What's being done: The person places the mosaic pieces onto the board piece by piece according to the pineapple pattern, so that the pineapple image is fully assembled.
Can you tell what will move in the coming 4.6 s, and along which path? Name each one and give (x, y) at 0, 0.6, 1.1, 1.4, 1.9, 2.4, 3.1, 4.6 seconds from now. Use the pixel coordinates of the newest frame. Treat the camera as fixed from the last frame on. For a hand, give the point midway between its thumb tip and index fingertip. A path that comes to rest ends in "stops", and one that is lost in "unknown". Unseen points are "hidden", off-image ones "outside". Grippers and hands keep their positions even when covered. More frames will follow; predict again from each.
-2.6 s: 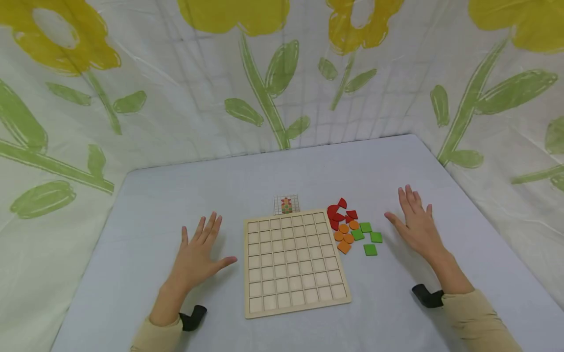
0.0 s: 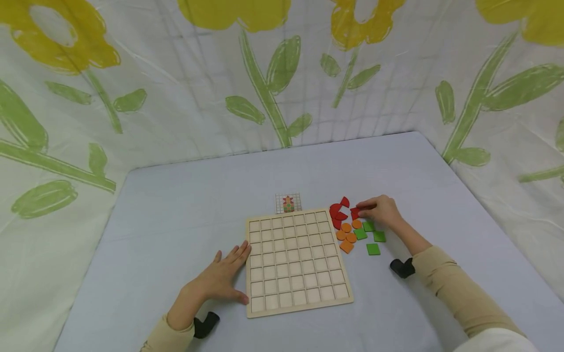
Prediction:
red quarter-circle tile: (356, 212) (357, 213) (356, 210) (354, 209) (345, 214) (335, 214) (314, 220) (290, 231)
right hand: (355, 210) (354, 212) (355, 211) (352, 210) (342, 216) (331, 216) (312, 222) (288, 232)

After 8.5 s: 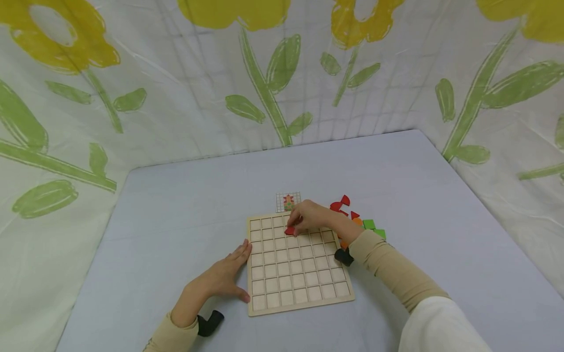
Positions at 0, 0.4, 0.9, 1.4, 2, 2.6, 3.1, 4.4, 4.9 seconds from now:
red quarter-circle tile: (290, 231) (290, 231) (290, 230) (303, 211) (352, 206) (357, 210) stops
red triangle tile: (354, 215) (354, 215) (354, 215) (354, 215) (354, 215) (354, 215) (354, 215) (350, 208) (340, 213)
right hand: (286, 231) (286, 231) (286, 230) (301, 213) (350, 207) (352, 214) (348, 216) (343, 214) (333, 216)

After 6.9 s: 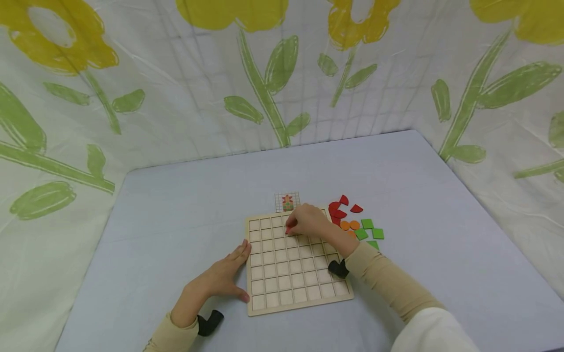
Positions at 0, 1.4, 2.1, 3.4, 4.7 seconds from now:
right hand: (283, 231) (282, 231) (290, 224) (350, 205) (351, 210)

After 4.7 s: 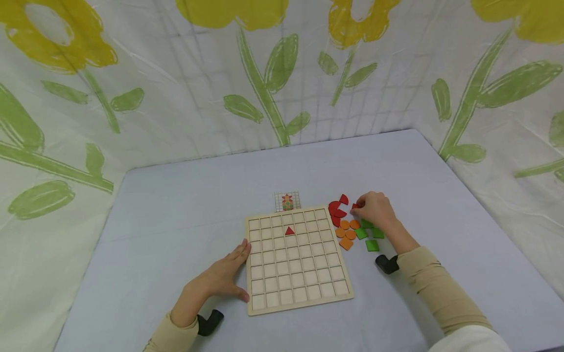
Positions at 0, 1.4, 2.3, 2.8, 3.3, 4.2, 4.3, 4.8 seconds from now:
red quarter-circle tile: (355, 207) (341, 213) (322, 222) (314, 229) (304, 237) stops
right hand: (351, 209) (334, 215) (317, 225) (308, 231) (300, 239) (297, 243) stops

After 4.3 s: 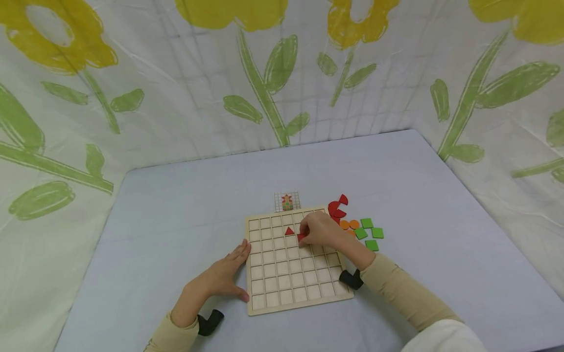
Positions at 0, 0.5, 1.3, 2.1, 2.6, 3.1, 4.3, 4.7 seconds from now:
right hand: (297, 242) (296, 242) (300, 236) (327, 214) (341, 198) (338, 199) (344, 205) (345, 210)

